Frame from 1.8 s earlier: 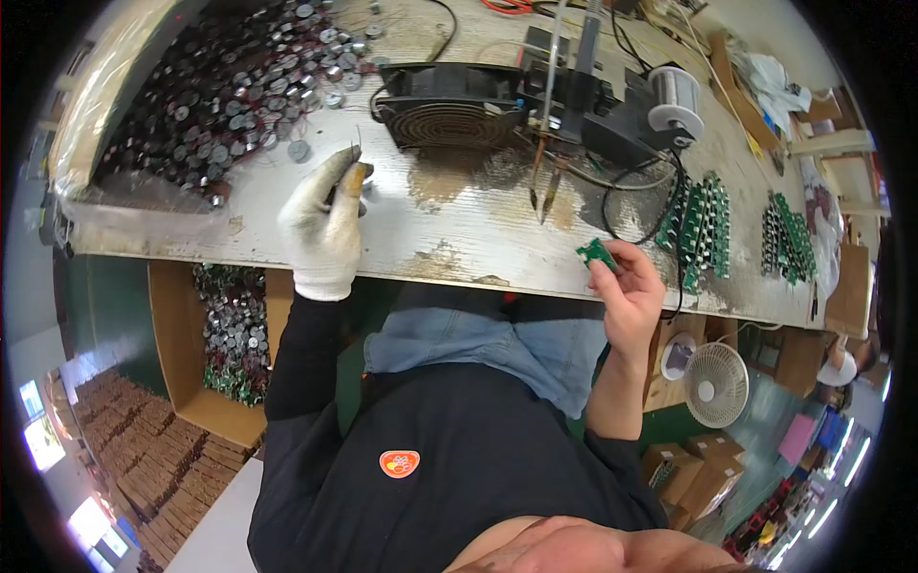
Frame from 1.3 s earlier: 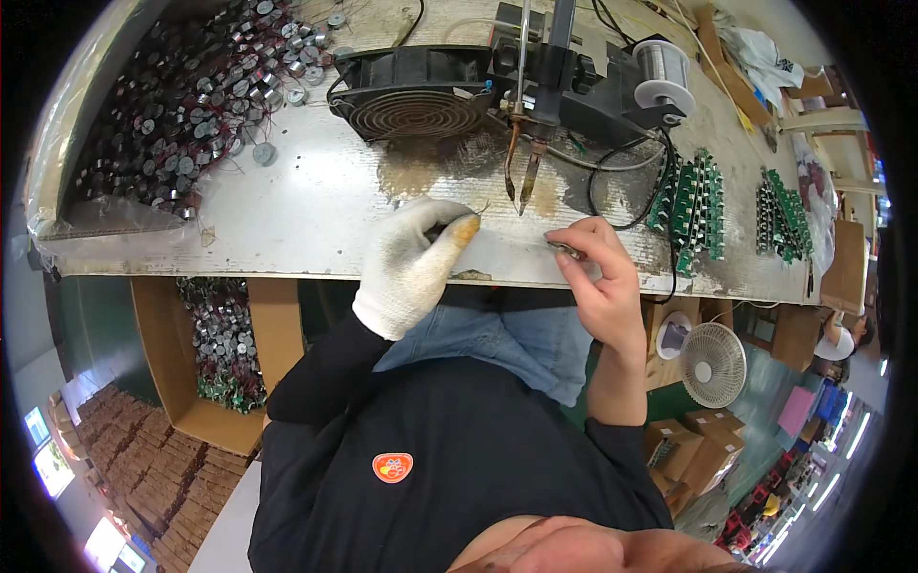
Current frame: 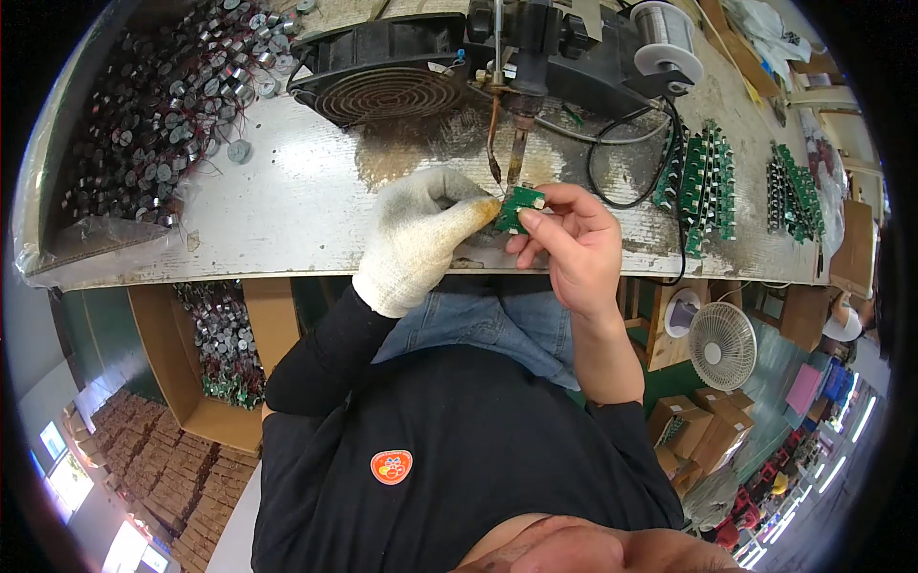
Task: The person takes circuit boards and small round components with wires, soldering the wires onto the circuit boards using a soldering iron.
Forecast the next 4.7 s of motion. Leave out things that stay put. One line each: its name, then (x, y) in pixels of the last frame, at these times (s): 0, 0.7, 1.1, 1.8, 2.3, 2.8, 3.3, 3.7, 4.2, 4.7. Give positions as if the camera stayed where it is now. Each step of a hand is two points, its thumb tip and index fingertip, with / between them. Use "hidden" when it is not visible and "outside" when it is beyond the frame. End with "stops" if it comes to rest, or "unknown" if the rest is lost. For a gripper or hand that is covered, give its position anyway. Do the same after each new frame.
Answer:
small green circuit board: (519, 209) (517, 211) (515, 213) (511, 215) (534, 195) (533, 189) (528, 189) (525, 190) (519, 190) (517, 188)
round metal component with wires: (240, 150) (240, 150) (240, 150) (240, 150) hidden hidden hidden (379, 192) (389, 198) (407, 195)
left hand: (487, 202)/(486, 206) (485, 204)/(485, 207) (490, 207)/(486, 216) (483, 208)/(481, 214) (275, 141)/(251, 137) (264, 141)/(253, 141) (377, 182)/(378, 168) (455, 204)/(459, 198) (476, 216)/(476, 202) (492, 226)/(490, 210)

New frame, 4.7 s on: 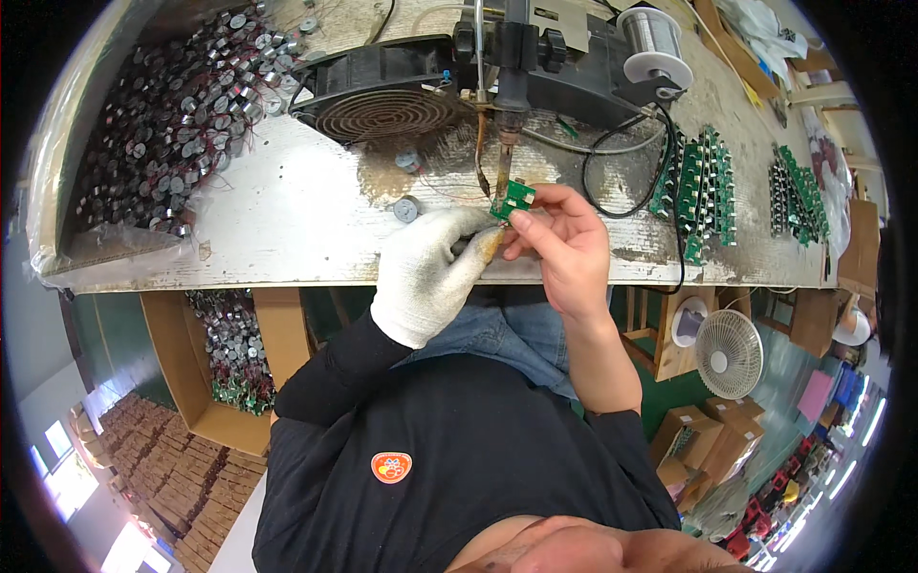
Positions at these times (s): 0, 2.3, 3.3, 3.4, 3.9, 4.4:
small green circuit board: (512, 201) hidden (565, 280) (594, 287) (643, 282) (586, 307)
round metal component with wires: (407, 160) (407, 160) (477, 206) (500, 222) hidden hidden
round metal component with wires: (406, 209) hidden (461, 247) (470, 251) hidden hidden
left hand: (489, 238)/(486, 222) (474, 210)/(478, 218) (525, 294)/(530, 289) (557, 297)/(574, 291) (635, 295)/(630, 281) (572, 320)/(583, 312)

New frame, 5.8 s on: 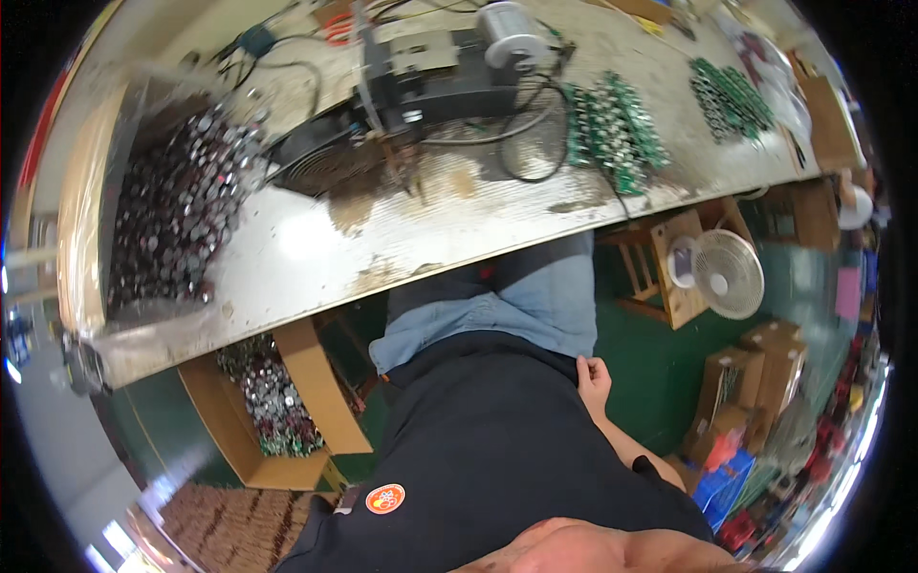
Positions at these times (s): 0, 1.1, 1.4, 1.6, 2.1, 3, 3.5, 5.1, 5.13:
right hand: (581, 358)/(581, 371) (569, 350)/(575, 358) (572, 348)/(579, 357) (575, 349)/(582, 357) (593, 321)/(598, 329) (596, 134)/(602, 113) (598, 128)/(603, 107) (530, 201)/(537, 175) (529, 200)/(536, 175)

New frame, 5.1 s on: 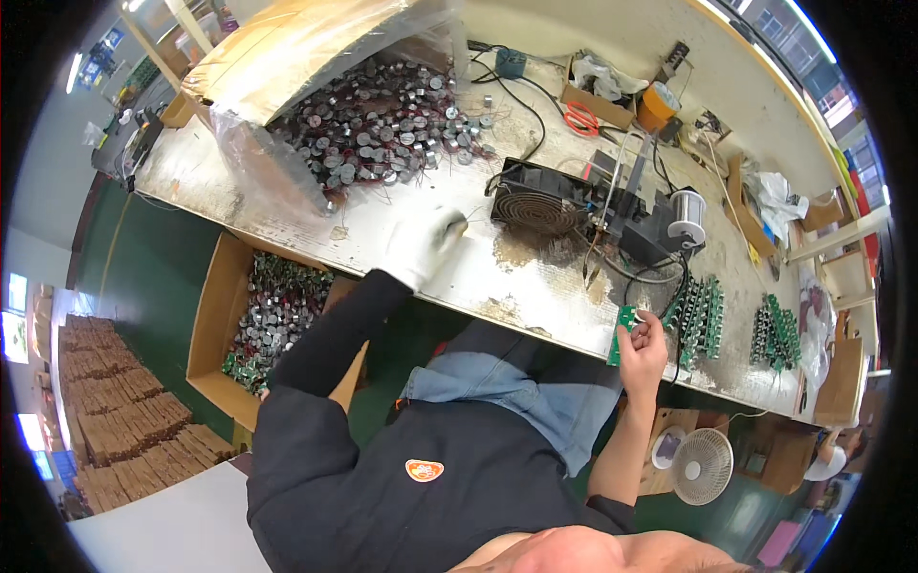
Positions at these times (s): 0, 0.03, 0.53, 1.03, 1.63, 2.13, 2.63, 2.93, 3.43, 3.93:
long green circuit board strip: (622, 335) (622, 336) (595, 334) (573, 326) stops
left hand: (464, 231)/(462, 223) (463, 236)/(462, 230) (533, 292)/(532, 286) (557, 299)/(556, 305) (561, 293)/(558, 302) (561, 291)/(560, 300) (562, 291)/(559, 300) (563, 291)/(562, 302) (566, 301)/(560, 306) (567, 301)/(562, 305)
right hand: (623, 332)/(637, 318) (623, 332)/(636, 318) (596, 338)/(613, 314) (574, 331)/(590, 304) stops

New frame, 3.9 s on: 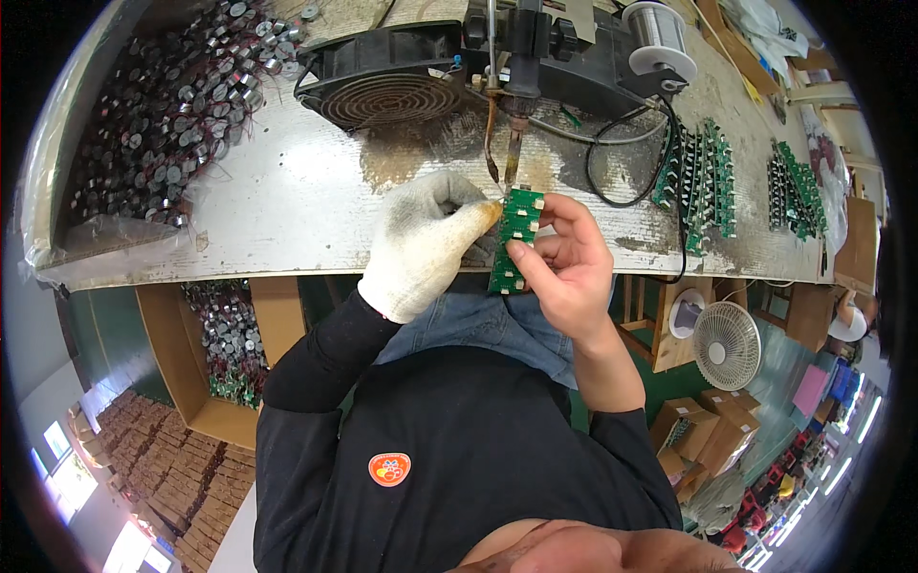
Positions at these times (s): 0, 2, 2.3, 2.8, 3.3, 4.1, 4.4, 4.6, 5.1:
long green circuit board strip: (515, 242) (540, 202) (542, 199) (517, 181) (493, 159) (524, 182) (525, 195) (521, 202) (516, 217)
left hand: (488, 209)/(486, 212) (308, 57)/(304, 51) (313, 114)/(309, 101) (351, 193)/(347, 176) (328, 155)/(322, 140) (368, 190)/(370, 177) (429, 208)/(431, 204) (459, 211)/(456, 206) (481, 201)/(482, 206)
right hand: (517, 250)/(534, 200) (545, 202)/(559, 165) (546, 202)/(559, 165) (506, 214)/(536, 153) (482, 184)/(508, 127) (516, 205)/(544, 153) (523, 220)/(547, 164) (519, 229)/(540, 175) (513, 247)/(531, 195)

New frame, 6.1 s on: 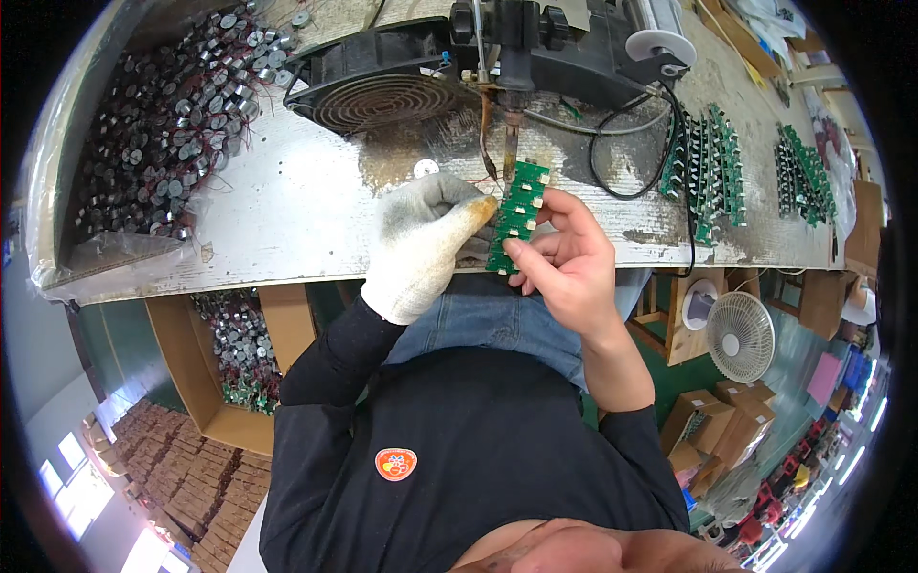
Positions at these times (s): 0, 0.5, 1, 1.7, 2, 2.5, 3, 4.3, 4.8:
long green circuit board strip: (518, 219) (517, 221) (514, 223) (518, 222) (513, 217) (536, 200) stops
bunch of round wired components: hidden hidden hidden hidden hidden hidden (233, 60) (267, 186) (267, 186)
left hand: (481, 201)/(485, 204) (489, 205)/(485, 207) (491, 203)/(487, 205) (492, 205)/(489, 207) (464, 203)/(460, 202) (263, 109)/(241, 101) (288, 59)/(265, 45) (264, 88)/(266, 76) (331, 176)/(341, 160)

